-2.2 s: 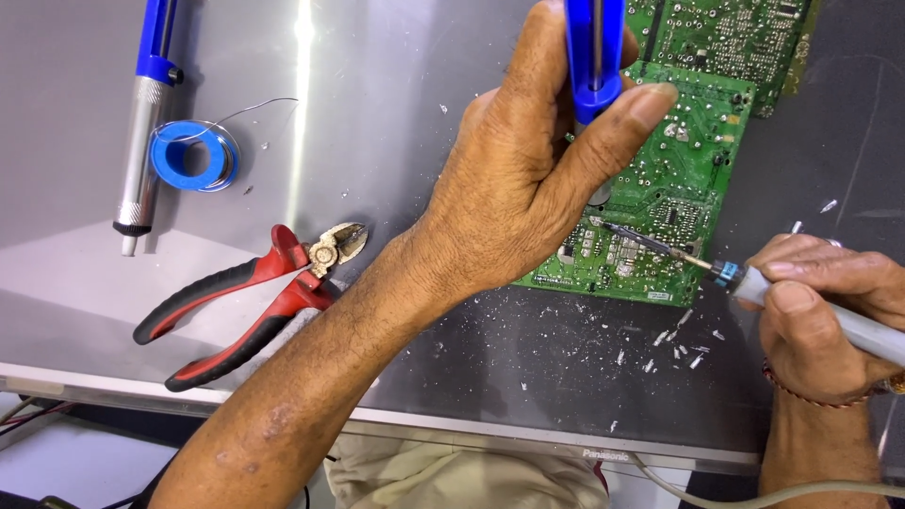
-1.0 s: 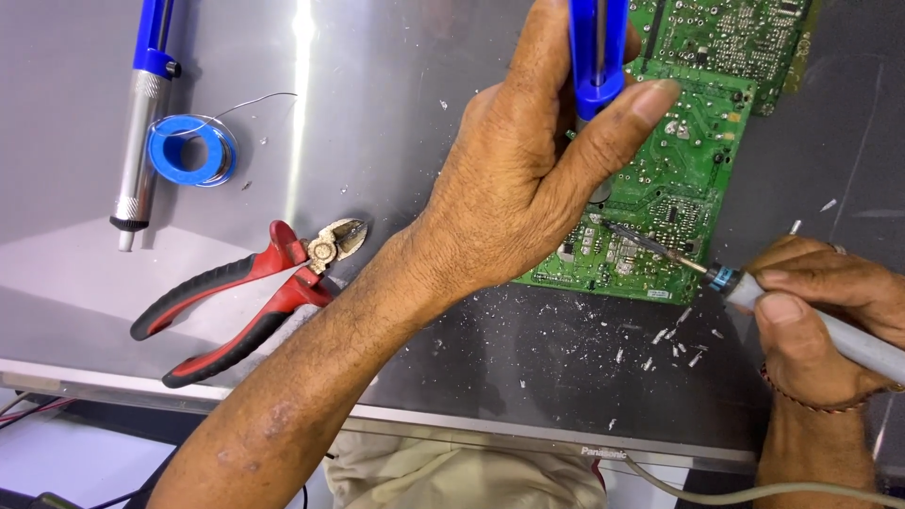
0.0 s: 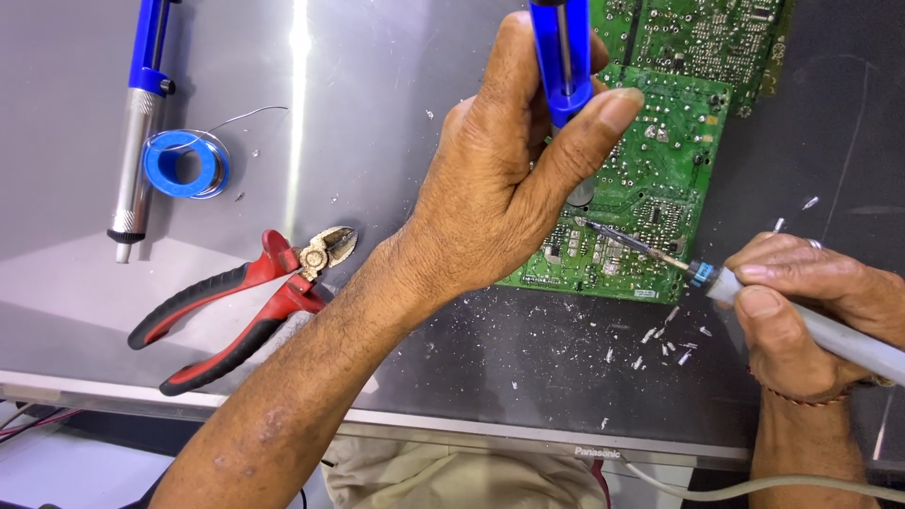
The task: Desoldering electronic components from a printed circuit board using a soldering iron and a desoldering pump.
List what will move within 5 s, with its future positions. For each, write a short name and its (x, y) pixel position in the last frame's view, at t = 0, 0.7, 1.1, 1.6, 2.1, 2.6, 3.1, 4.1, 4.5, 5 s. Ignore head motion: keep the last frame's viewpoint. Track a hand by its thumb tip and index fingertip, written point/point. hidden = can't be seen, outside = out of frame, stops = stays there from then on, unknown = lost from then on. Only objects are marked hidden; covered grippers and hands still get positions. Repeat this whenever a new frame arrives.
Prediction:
blue and silver desoldering pump: (568, 102) (569, 106) (570, 106) (571, 106) (570, 106) (567, 105) (569, 104) (429, 32) outside (496, 30)
left hand: (618, 115)/(581, 72) (619, 114)/(587, 73) (623, 115)/(586, 83) (624, 115)/(587, 84) (622, 116)/(588, 84) (620, 116)/(585, 81) (617, 117)/(584, 85) outside/(457, 16) outside outside
right hand: (745, 287)/(755, 276) (743, 289)/(756, 274) (743, 291)/(753, 277) (742, 285)/(747, 282) (766, 291)/(774, 283) (745, 287)/(760, 280) (746, 289)/(758, 276) stops

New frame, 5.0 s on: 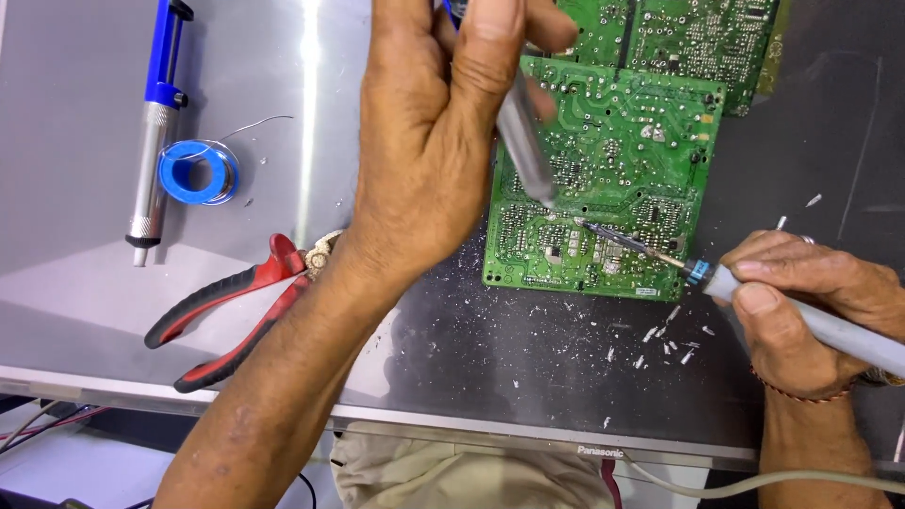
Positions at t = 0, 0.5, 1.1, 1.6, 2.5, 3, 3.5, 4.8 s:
blue and silver desoldering pump: (478, 42) (511, 81) (532, 102) (541, 109) (521, 109) (527, 114) stops
left hand: (492, 1)/outside (552, 60)/(526, 4) (578, 89)/(551, 44) (588, 102)/(558, 58) (570, 92)/(535, 58) (577, 103)/(542, 63) (577, 102)/(544, 66) (578, 107)/(549, 71)

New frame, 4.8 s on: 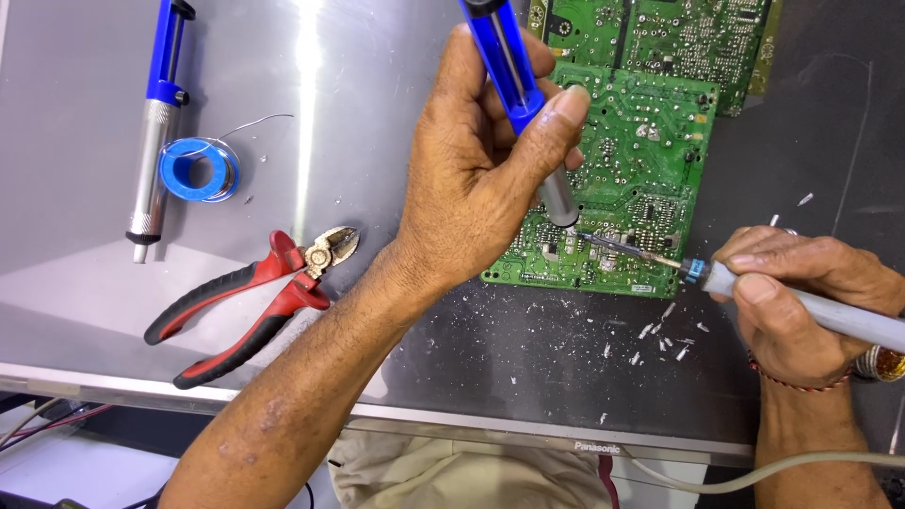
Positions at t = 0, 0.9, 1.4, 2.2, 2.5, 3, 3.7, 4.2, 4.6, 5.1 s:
blue and silver desoldering pump: (527, 115) (552, 136) (380, 97) (495, 93) (531, 116) (545, 136) (555, 143) (519, 127) (504, 121) (507, 121)
grey soldering iron: (724, 280) (720, 282) (720, 281) (723, 279) (721, 279) (719, 279) (720, 281) (767, 278) (852, 244) (842, 244)
left hand: (574, 102)/(546, 68) (599, 123)/(570, 101) outside/(417, 76) (549, 57)/(503, 38) (583, 98)/(547, 78) (596, 120)/(569, 88) (606, 134)/(581, 103) (557, 106)/(542, 93) (527, 81)/(506, 70) (521, 77)/(510, 59)
right hand: (738, 276)/(746, 264) (732, 280)/(742, 265) (732, 279)/(745, 266) (738, 276)/(748, 262) (734, 277)/(744, 262) (730, 278)/(745, 267) (734, 279)/(745, 269) (787, 277)/(801, 262) (887, 237)/(879, 234) (874, 223)/(864, 237)

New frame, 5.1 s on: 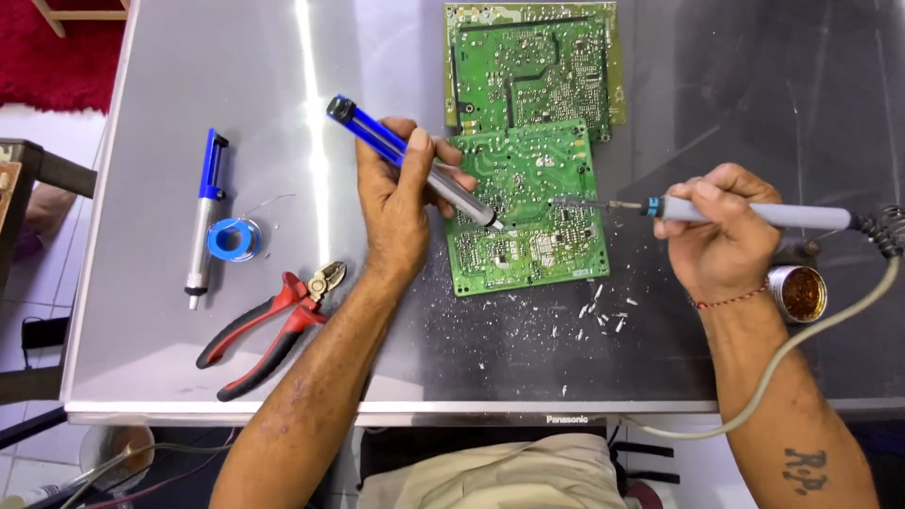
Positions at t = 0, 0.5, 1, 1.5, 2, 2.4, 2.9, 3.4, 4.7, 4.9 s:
blue and silver desoldering pump: (419, 165) (419, 169) (418, 169) (409, 162) (405, 151) (391, 142) (397, 149) stops
grey soldering iron: (684, 209) (681, 206) (670, 205) (662, 198) (666, 196) (671, 194) (653, 205) (630, 212) (621, 213) (623, 212)
left hand: (418, 138)/(413, 131) (422, 138)/(416, 130) (422, 136)/(416, 129) (416, 139)/(408, 121) (411, 133)/(401, 118) (389, 126)/(381, 112) (395, 128)/(387, 117) (400, 127)/(393, 116) (408, 132)/(398, 122) (409, 132)/(399, 121)
right hand: (698, 190)/(694, 201) (695, 188)/(681, 192) (681, 190)/(667, 188) (676, 188)/(660, 178) (682, 188)/(664, 178) (682, 195)/(677, 186) (663, 193)/(657, 188) (638, 201)/(638, 197) (630, 202)/(630, 197) (630, 203)/(630, 199)

